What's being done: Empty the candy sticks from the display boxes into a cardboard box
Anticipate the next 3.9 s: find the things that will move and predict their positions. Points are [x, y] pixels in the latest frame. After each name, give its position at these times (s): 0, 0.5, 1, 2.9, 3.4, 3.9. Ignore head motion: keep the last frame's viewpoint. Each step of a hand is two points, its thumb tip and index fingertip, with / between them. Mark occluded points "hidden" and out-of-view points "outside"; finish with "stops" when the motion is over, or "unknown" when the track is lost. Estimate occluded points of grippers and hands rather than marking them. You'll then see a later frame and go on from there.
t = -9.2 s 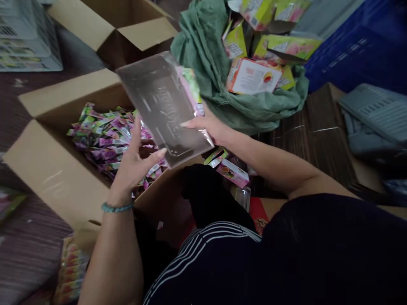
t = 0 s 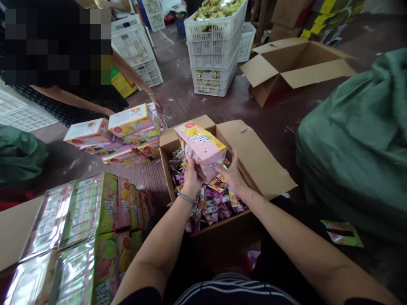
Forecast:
pink and yellow grapefruit candy display box: [200, 148] [208, 135] [222, 152] hidden hidden hidden
green guava candy display box: [86, 273] [86, 273] [86, 273] [86, 273] [105, 269] [114, 258]
left hand: [191, 157]/[195, 153] [159, 148]/[176, 144] [186, 153]/[193, 153] [203, 223]/[198, 227] [117, 275]/[86, 274] [86, 301]/[88, 260]

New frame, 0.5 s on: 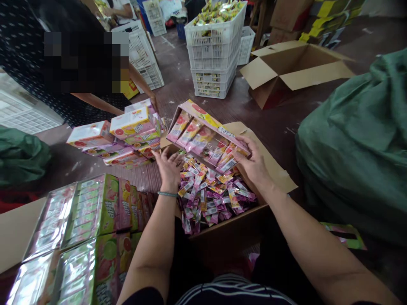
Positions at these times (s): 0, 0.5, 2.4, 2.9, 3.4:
pink and yellow grapefruit candy display box: [207, 137] [221, 154] hidden hidden hidden
green guava candy display box: [86, 271] [86, 271] [86, 271] [106, 272] [115, 260]
left hand: [158, 151]/[176, 147] [186, 156]/[192, 156] [202, 224]/[197, 228] [118, 278]/[88, 277] [87, 302]/[90, 262]
right hand: [229, 153]/[233, 140] [246, 145]/[256, 120] unknown

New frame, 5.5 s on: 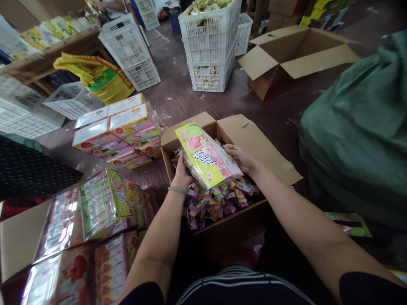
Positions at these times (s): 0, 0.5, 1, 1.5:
green guava candy display box: [207, 156] [203, 155] [204, 148] [220, 145]
left hand: [186, 150]/[199, 153] [175, 154]/[195, 148] [163, 148]/[182, 147] [170, 144]/[189, 149]
right hand: [220, 150]/[223, 152] [216, 166]/[227, 139] [219, 157]/[234, 130] [236, 148]/[257, 112]

